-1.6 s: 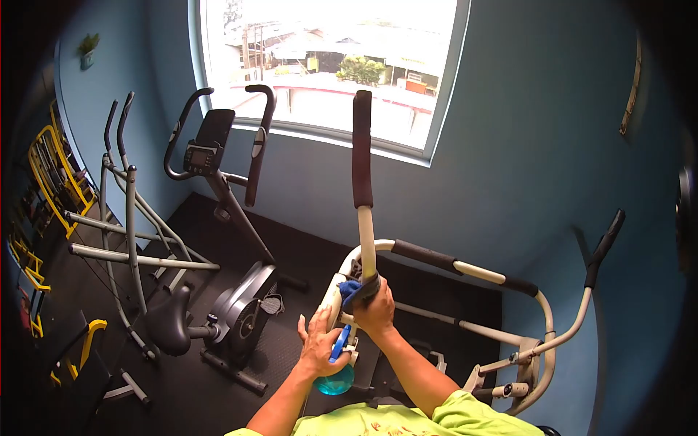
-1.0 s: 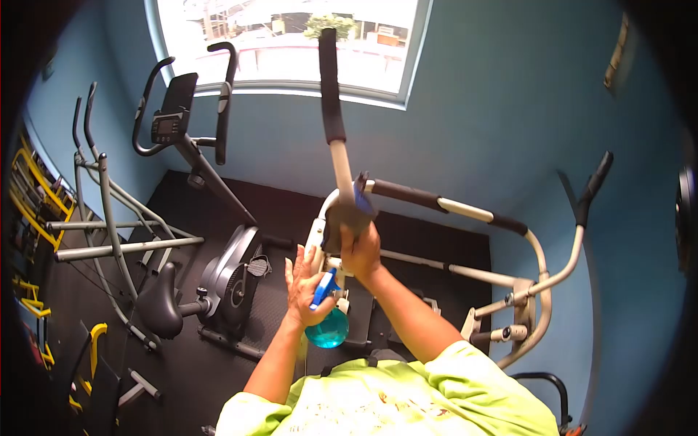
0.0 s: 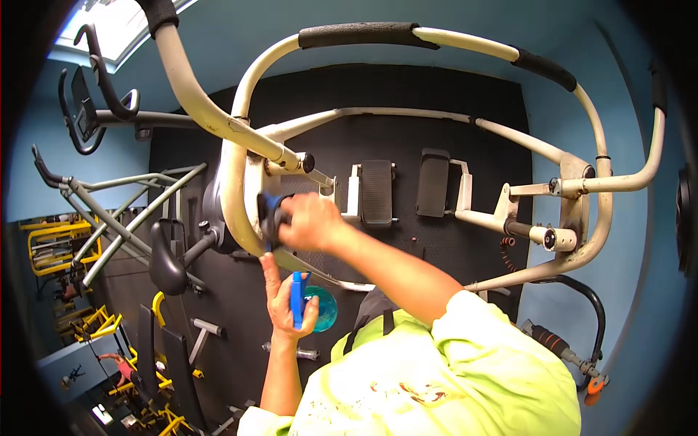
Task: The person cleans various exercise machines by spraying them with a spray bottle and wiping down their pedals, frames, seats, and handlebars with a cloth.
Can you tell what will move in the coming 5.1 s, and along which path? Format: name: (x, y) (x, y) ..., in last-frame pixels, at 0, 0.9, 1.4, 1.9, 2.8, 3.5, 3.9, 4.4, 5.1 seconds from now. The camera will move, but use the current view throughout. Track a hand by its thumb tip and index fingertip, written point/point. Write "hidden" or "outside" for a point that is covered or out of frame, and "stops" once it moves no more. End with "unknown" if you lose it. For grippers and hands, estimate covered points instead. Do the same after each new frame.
blue spray bottle: (310, 306) (345, 320) (329, 319) (324, 310) (347, 283) (346, 281) (345, 271) (361, 266) (378, 245)
gray and blue cloth: (272, 219) (317, 206) (312, 187) (324, 178) (344, 204) (358, 210) (361, 211) (347, 197) (395, 197)
left hand: (313, 298)/(301, 276) (344, 311)/(332, 293) (330, 311)/(321, 294) (326, 307)/(316, 282) (345, 280)/(343, 264) (344, 278)/(340, 262) (345, 272)/(337, 255) (361, 267)/(350, 251) (378, 238)/(374, 230)
right hand: (286, 228)/(288, 213) (327, 226)/(322, 212) (324, 203)/(312, 191) (332, 202)/(328, 187) (343, 213)/(346, 205) (362, 207)/(356, 220) (359, 209)/(353, 212) (351, 201)/(348, 198) (398, 190)/(399, 192)

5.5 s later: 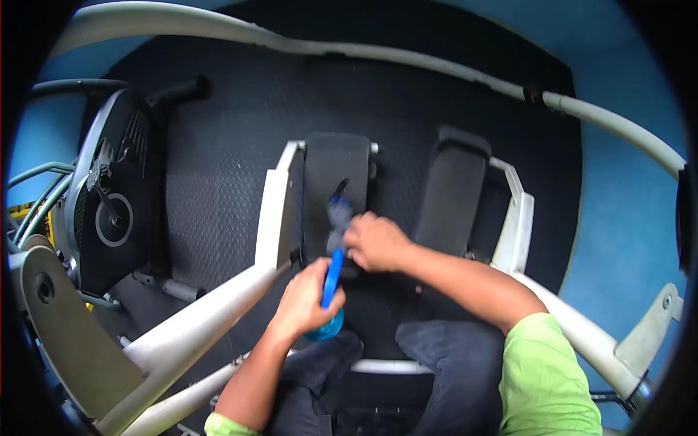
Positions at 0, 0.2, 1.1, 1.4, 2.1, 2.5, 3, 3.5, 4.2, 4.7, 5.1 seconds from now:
blue spray bottle: (328, 305) (313, 296) (306, 307) (311, 312) (307, 284) (305, 282) (310, 280) (310, 280) (300, 279) (306, 285) (319, 271)
gray and blue cloth: (340, 218) (337, 231) (334, 206) (318, 144) (356, 184) hidden hidden hidden (406, 247) (349, 204) (370, 219)
left hand: (340, 295)/(334, 269) (327, 290)/(316, 251) (322, 296)/(308, 256) (325, 306)/(315, 266) (325, 266)/(307, 222) (319, 259)/(303, 224) (325, 258)/(310, 232) (326, 258)/(313, 230) (312, 253)/(296, 225) (318, 267)/(310, 234) (327, 265)/(320, 225)
right hand: (351, 256)/(350, 244) (330, 264)/(320, 250) (311, 239)/(314, 231) (317, 168)/(317, 158) (364, 217)/(356, 201) (336, 271)/(322, 267) (328, 281)/(303, 277) (339, 288)/(334, 280) (382, 271)/(383, 265) (367, 220)/(346, 204) (366, 230)/(373, 209)

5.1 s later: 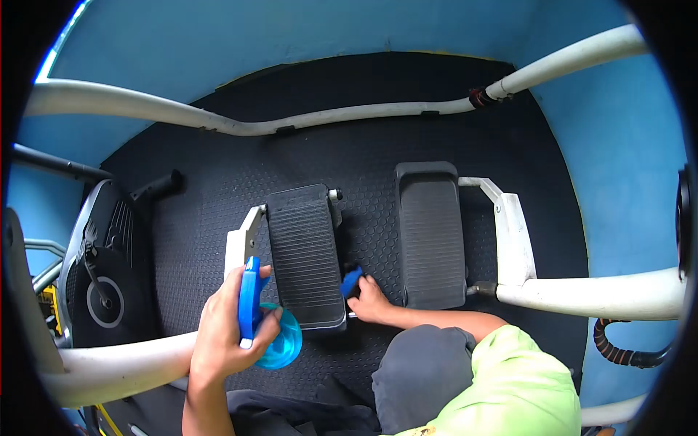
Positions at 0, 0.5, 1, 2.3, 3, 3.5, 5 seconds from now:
blue spray bottle: (267, 324) (271, 319) (278, 331) (401, 319) (399, 328) (404, 336) (391, 334)
gray and blue cloth: (351, 281) (341, 255) (365, 192) (464, 229) (418, 195) (406, 209) (436, 261)
left hand: (276, 317)/(261, 273) (278, 320)/(266, 276) (282, 323)/(270, 283) (422, 303)/(415, 281) (425, 334)/(425, 298) (425, 333)/(422, 292) (408, 334)/(420, 304)
right hand: (349, 293)/(353, 270) (337, 261)/(340, 246) (367, 188)/(368, 175) (472, 253)/(480, 225) (407, 217)/(415, 204) (407, 231)/(403, 220) (436, 290)/(435, 270)

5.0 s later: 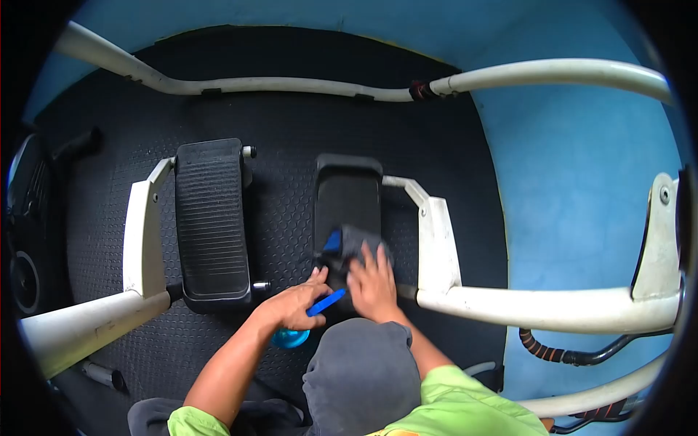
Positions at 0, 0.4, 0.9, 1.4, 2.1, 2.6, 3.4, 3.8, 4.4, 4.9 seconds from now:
blue spray bottle: (302, 324) (296, 336) (290, 338) (307, 338) (309, 333) (311, 326) (308, 326) (310, 328) (290, 351) (309, 328)
gray and blue cloth: (352, 249) (351, 264) (334, 276) (362, 255) (318, 212) (312, 156) (326, 165) (303, 244) (349, 311) (368, 305)
left hand: (321, 324)/(333, 293) (325, 344)/(330, 316) (307, 344)/(313, 319) (312, 345)/(319, 316) (318, 338)/(325, 308) (324, 333)/(323, 301) (322, 331)/(323, 303) (322, 335)/(320, 302) (292, 359)/(307, 330) (311, 331)/(323, 302)
right hand: (351, 279)/(351, 258) (352, 292)/(348, 272) (328, 312)/(325, 292) (338, 283)/(348, 262) (337, 215)/(331, 197) (306, 166)/(306, 154) (295, 200)/(298, 195) (286, 267)/(298, 268) (349, 326)/(348, 318) (380, 315)/(382, 303)

